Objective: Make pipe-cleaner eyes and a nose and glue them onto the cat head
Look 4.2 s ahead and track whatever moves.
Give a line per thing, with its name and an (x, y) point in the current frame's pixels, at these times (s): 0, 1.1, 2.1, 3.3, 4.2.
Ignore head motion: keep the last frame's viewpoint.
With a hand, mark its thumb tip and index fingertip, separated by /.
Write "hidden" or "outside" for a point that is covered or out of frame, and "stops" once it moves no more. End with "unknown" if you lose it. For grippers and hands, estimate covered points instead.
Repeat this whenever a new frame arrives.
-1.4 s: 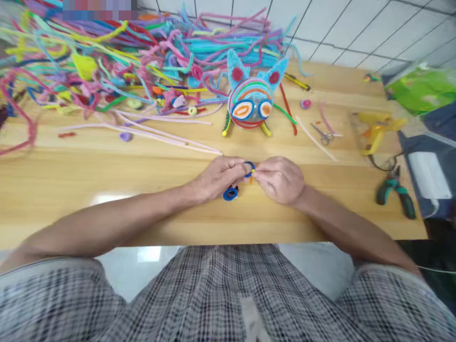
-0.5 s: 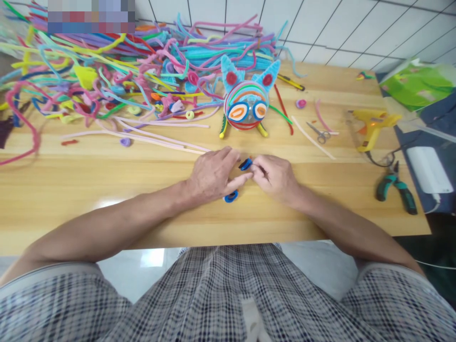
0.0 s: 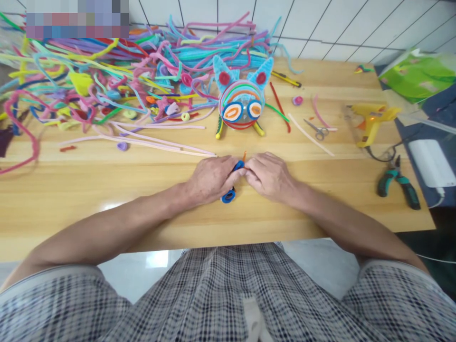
blue and black pipe-cleaner coil: (239, 166) (243, 174) (240, 173) (243, 181) hidden
short orange pipe-cleaner piece: (245, 157) (248, 171) hidden hidden (264, 169)
left hand: (246, 170)/(234, 173) (249, 164)/(231, 182) (236, 180)/(230, 186) (260, 167)/(239, 188) unknown
right hand: (246, 169)/(246, 175) (245, 174)/(252, 181) (246, 179)/(253, 185) (246, 180)/(252, 184) (264, 177)/(271, 187)

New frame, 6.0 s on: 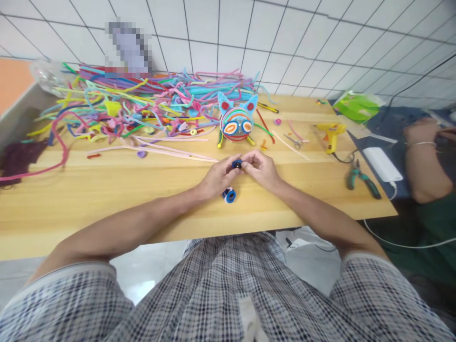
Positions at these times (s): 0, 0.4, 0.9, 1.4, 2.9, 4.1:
left hand: (241, 171)/(243, 157) (245, 161)/(240, 165) (245, 154)/(236, 164) (243, 160)/(236, 165) stops

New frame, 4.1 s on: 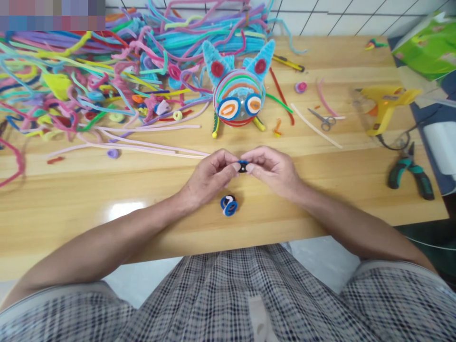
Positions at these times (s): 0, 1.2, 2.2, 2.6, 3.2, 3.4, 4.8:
blue and black pipe-cleaner coil: (243, 166) (243, 164) (282, 138) stops
blue and black pipe-cleaner coil: (229, 205) (229, 205) (229, 205) (232, 186) (237, 153) (239, 156) (242, 151)
short pale pink pipe cleaner: (229, 203) (229, 203) (229, 203) (225, 188) (226, 154) (227, 157) (220, 143)
left hand: (247, 167)/(238, 168) (252, 172)/(236, 171) (228, 142)/(221, 157) (224, 138)/(221, 154) (238, 160)/(227, 156) (235, 162)/(227, 159) (218, 146)/(211, 144)
right hand: (243, 168)/(241, 161) (244, 167)/(242, 160) (239, 195)/(228, 188) (229, 185)/(230, 185) (240, 162)/(238, 146) (239, 170)/(235, 143) (251, 149)/(249, 144)

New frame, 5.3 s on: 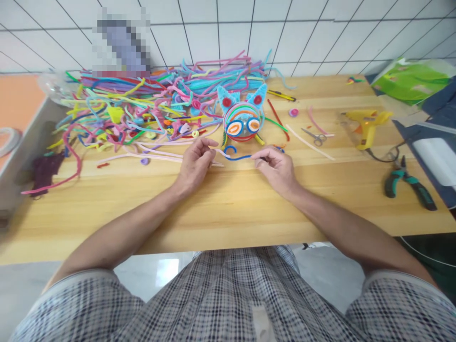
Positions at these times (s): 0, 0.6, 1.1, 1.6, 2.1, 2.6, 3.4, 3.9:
blue and black pipe-cleaner coil: (243, 157) (245, 162) (244, 158) (243, 165) (246, 167) (248, 171) (247, 164) (245, 168)
short pale pink pipe cleaner: (217, 150) (236, 172) (229, 164) (228, 163) (184, 130) hidden hidden hidden
left hand: (216, 154)/(215, 146) (243, 177)/(235, 174) (237, 165)/(234, 164) (236, 163)/(236, 166) (180, 138)/(184, 132) unknown
right hand: (255, 159)/(250, 160) (253, 165)/(246, 164) (247, 166)/(250, 165) (246, 168)/(243, 172) (251, 171)/(247, 179) (244, 170)/(243, 176) (250, 161)/(249, 163) (248, 162)/(247, 163)

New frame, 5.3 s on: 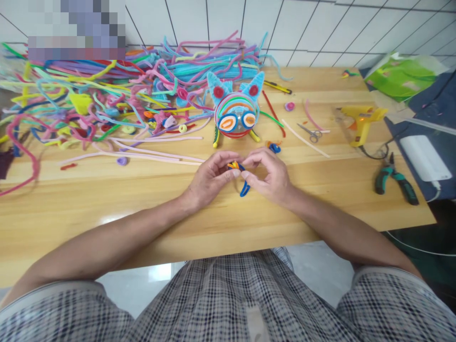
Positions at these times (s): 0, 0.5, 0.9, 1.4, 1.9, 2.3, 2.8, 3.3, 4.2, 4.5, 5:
left hand: (244, 173)/(239, 159) (244, 178)/(241, 156) (245, 173)/(236, 160) (249, 175)/(239, 162) (247, 176)/(239, 183) (243, 177)/(237, 184) (233, 181)/(231, 186) (241, 181)/(233, 184) (234, 181)/(229, 186) (232, 178)/(226, 185) (232, 177)/(225, 183)
right hand: (243, 172)/(243, 167) (241, 172)/(233, 167) (240, 166)/(243, 167) (244, 168)/(247, 172) (245, 171)/(248, 177) (245, 173)/(248, 177) (246, 180)/(249, 185) (242, 175)/(243, 172) (242, 180)/(247, 181) (242, 178)/(241, 179) (240, 174)/(242, 179)

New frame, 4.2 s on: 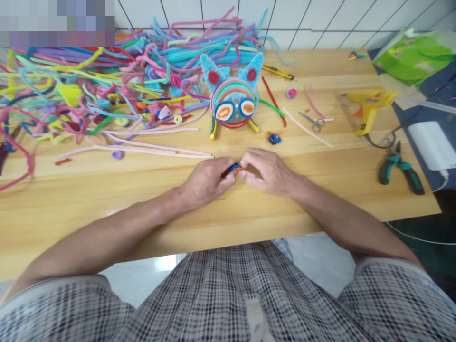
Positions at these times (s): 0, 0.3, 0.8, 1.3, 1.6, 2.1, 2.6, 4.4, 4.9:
blue and black pipe-cleaner coil: (234, 167) (233, 165) (232, 163) (232, 166) (232, 177) (233, 166) (236, 169) (226, 161) (231, 167)
green-handled pliers: hidden hidden hidden hidden hidden hidden hidden (452, 207) (281, 177)
left hand: (232, 173)/(228, 179) (230, 170)/(224, 177) (231, 169)/(224, 176) (247, 171)/(234, 176) (239, 164)/(228, 173) (238, 169)/(229, 177) (231, 174)/(230, 179) (231, 162)/(231, 164) (235, 171)/(232, 176)
right hand: (240, 172)/(246, 173) (241, 170)/(240, 171) (238, 166)/(241, 171) (241, 166)/(243, 172) (239, 168)/(241, 173) (239, 168)/(244, 175) (241, 174)/(246, 181) outside/(395, 184) (282, 195)/(275, 167)

